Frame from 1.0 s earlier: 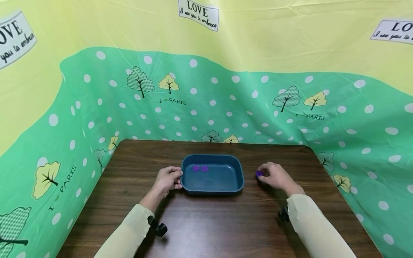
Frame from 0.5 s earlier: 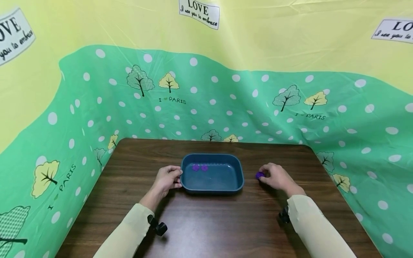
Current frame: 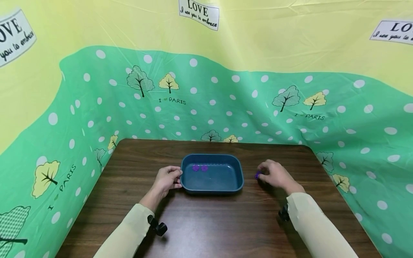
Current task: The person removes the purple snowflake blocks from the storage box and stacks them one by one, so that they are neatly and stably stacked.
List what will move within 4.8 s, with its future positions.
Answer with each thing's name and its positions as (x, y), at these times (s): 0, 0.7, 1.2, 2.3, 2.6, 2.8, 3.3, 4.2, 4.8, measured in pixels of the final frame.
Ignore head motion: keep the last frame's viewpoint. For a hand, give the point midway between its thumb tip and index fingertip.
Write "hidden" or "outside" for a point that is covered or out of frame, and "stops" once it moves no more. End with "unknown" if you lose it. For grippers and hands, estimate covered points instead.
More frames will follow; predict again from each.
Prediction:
purple snowflake block: (205, 168) (205, 168) (205, 168) (205, 168) (205, 168) (205, 169) (205, 171) (216, 166) (229, 164)
right hand: (266, 173) (249, 160) (230, 160) (208, 170) (209, 172) (210, 173) (210, 172) (222, 168) (235, 165)

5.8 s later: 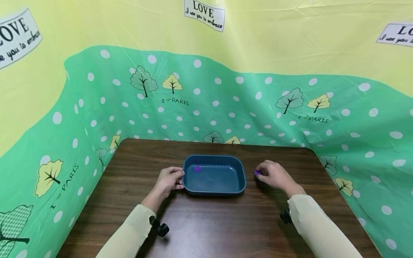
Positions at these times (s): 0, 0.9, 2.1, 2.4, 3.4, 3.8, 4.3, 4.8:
right hand: (264, 175) (269, 179) (237, 163) (224, 165) (203, 174) stops

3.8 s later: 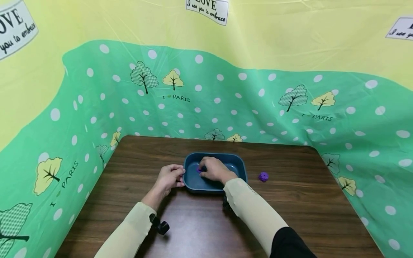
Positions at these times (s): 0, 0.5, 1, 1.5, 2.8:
purple snowflake block: (199, 170) (199, 171) (201, 171) (219, 166) (261, 173)
right hand: (204, 174) (204, 174) (206, 172) (224, 167) (268, 175)

